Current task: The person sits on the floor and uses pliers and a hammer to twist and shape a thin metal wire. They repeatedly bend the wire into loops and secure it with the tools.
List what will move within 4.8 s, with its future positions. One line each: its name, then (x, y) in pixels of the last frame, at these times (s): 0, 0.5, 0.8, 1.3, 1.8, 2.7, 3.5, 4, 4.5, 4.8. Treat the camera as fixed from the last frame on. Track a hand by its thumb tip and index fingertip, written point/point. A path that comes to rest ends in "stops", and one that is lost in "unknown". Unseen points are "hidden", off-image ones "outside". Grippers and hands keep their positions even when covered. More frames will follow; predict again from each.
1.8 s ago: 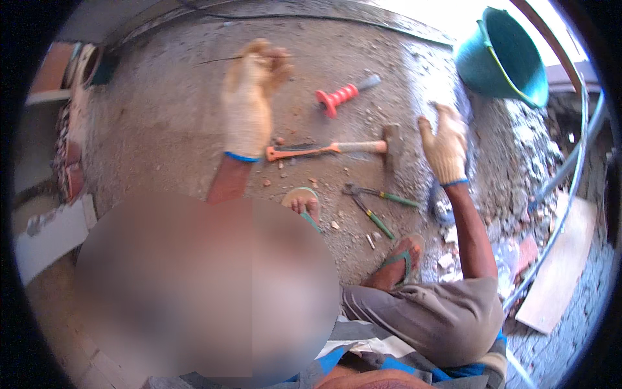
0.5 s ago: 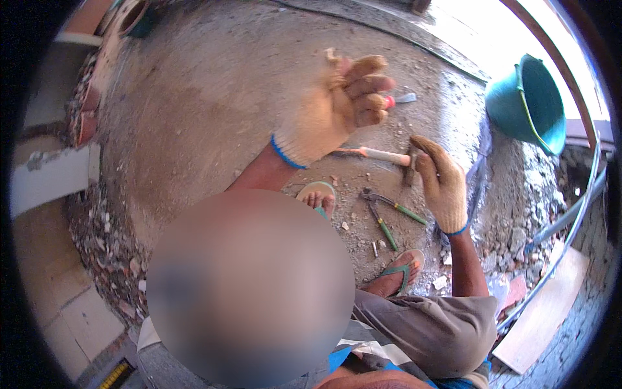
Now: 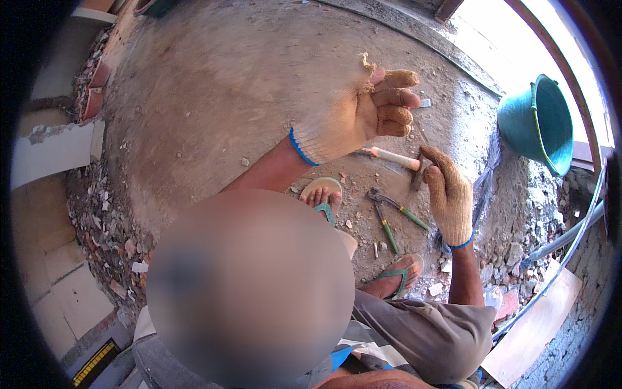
thin metal wire strand: hidden hidden hidden (414, 135) (418, 92) (410, 81) (429, 124) (377, 149) (341, 186) (366, 182)
left hand: (368, 62)/(413, 83) (377, 68)/(421, 99) (380, 71)/(421, 100) (391, 83)/(422, 108) (311, 23)/(341, 15) (246, 36)/(280, 25) (303, 86)/(299, 75) (321, 98)/(351, 117) (325, 137)/(329, 143) (346, 180)/(349, 184)
right hand: (432, 168)/(426, 151) (432, 169)/(423, 156) (430, 170)/(419, 156) (430, 169)/(414, 165) (458, 163)/(448, 150) (492, 160)/(479, 149) (517, 177)/(513, 162) (435, 204)/(426, 187) (363, 242)/(359, 234) (386, 191)/(380, 178)

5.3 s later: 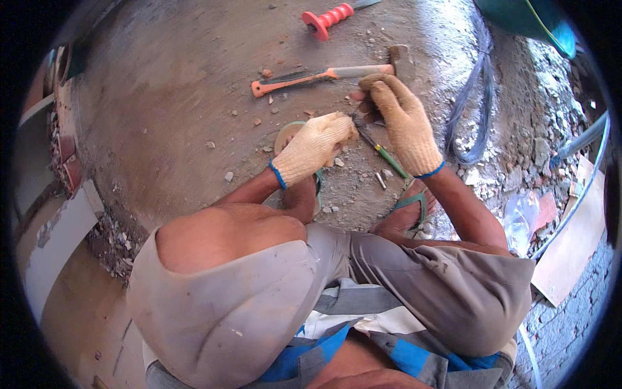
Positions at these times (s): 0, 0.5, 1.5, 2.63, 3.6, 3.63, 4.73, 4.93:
thin metal wire strand: (358, 107) (317, 79) (344, 77) (246, 109) (235, 115) (235, 115) (283, 103) (279, 95)
left hand: (343, 134)/(348, 131) (258, 98)/(246, 84) (303, 96)/(307, 84) (181, 21)/(189, 18) (154, 41)/(163, 35) (153, 41)/(162, 35) (263, 40)/(298, 51) (253, 35)/(292, 48)
right hand: (377, 85)/(361, 83) (407, 60)/(386, 58) (391, 64)/(371, 62) (322, 188)/(312, 185) (330, 180)/(317, 176) (330, 181)/(317, 177) (334, 157)/(324, 155) (334, 156)/(324, 156)

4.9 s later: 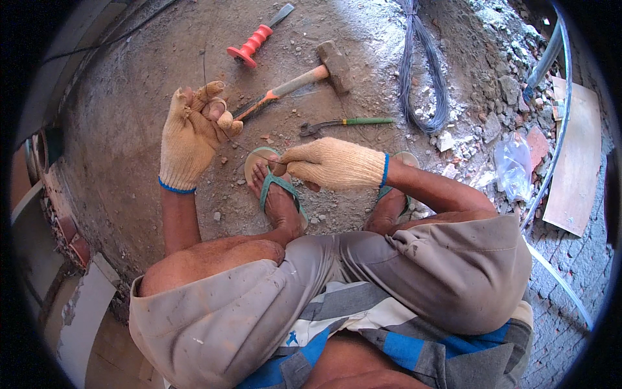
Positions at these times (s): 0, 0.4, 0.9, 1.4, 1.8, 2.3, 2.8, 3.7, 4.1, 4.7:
thin metal wire strand: (224, 134) (220, 134) (216, 155) (208, 156) (208, 155) (209, 155) (178, 157) hidden hidden hidden
left hand: (184, 90)/(222, 88) (186, 91)/(216, 89) (147, 92)/(169, 83) (133, 95)/(155, 85) (130, 98)/(149, 87) (120, 105)/(135, 92) (108, 122)/(118, 112) (127, 115)/(138, 108) stops
right hand: (291, 172)/(286, 174) (289, 170)/(287, 174) (290, 173)/(286, 174) (290, 177)/(283, 178) (290, 178)/(281, 175) (293, 178)/(278, 171) (323, 154)/(312, 147) (362, 151)/(362, 154) (410, 91)/(411, 86) (419, 133)/(421, 117)

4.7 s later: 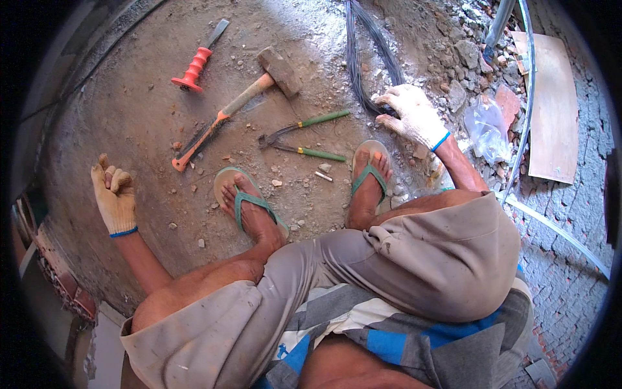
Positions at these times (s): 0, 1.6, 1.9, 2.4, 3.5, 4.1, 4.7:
looped bundle of tie wire: (370, 53) (370, 53) (370, 53) (370, 53) (377, 78) (381, 75) (369, 73)
left hand: (96, 166)/(104, 156) (97, 149)/(110, 135) (95, 148)/(109, 133) (94, 145)/(109, 129) (113, 95)/(135, 83) (112, 89)/(134, 76) (115, 102)/(135, 89)
right hand: (380, 117)/(380, 101) (368, 135)/(379, 123) (370, 133)/(374, 128) (393, 148)/(389, 139) (390, 145)/(385, 138) (389, 130)/(383, 123) (396, 175)/(390, 173)

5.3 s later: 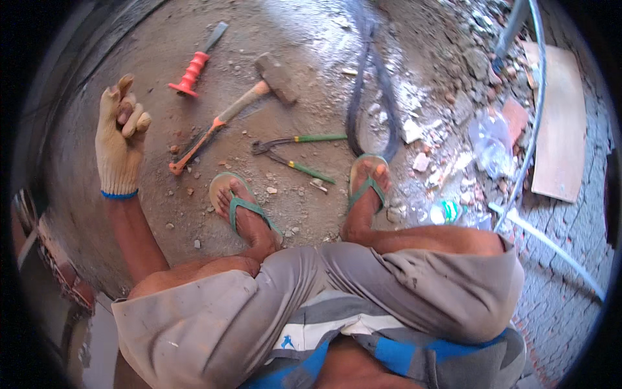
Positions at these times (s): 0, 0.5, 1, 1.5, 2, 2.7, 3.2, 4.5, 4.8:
thin metal wire strand: (159, 140) (168, 100) (199, 121) (220, 112) (224, 130) (209, 95) (201, 74) (268, 94) (277, 81)
left hand: (110, 89)/(132, 78) (136, 77)/(170, 63) (193, 85)/(221, 82) (187, 104)/(216, 100) (186, 104)/(226, 88) (88, 102)/(148, 58) (217, 99)/(220, 88) (236, 101)/(232, 84) (238, 109)/(233, 91)
right hand: (413, 198)/(411, 194) (489, 73)/(453, 38) (251, 166)/(239, 147) (262, 163)/(248, 139) (256, 170)/(253, 150) (260, 230)/(234, 210) (275, 177)/(271, 160) (315, 57)/(300, 48) (333, 38)/(318, 27)

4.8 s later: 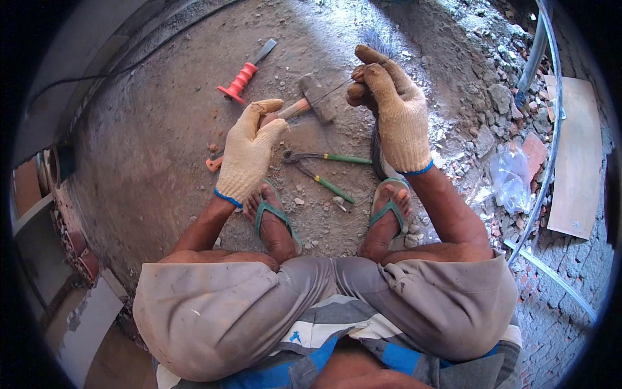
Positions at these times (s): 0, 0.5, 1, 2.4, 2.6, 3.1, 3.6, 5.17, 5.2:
thin metal wire strand: (319, 99) (307, 108) (312, 108) (328, 100) (356, 79) (353, 72) (346, 73) (318, 110) (318, 110)
left hand: (281, 119)/(278, 103) (272, 116)/(272, 97) (273, 137)/(271, 113) (282, 97)/(293, 95) (284, 105)/(292, 103) (293, 109)/(299, 106) (299, 110)/(303, 100) (306, 107)/(307, 102) (307, 108)/(308, 104)
right hand: (370, 68)/(358, 56) (351, 80)/(333, 81) (367, 73)/(354, 72) (308, 130)/(298, 125) (329, 103)/(321, 95) (332, 96)/(323, 91) (332, 95)/(320, 91) (328, 107)/(317, 102) (328, 107)/(317, 104)

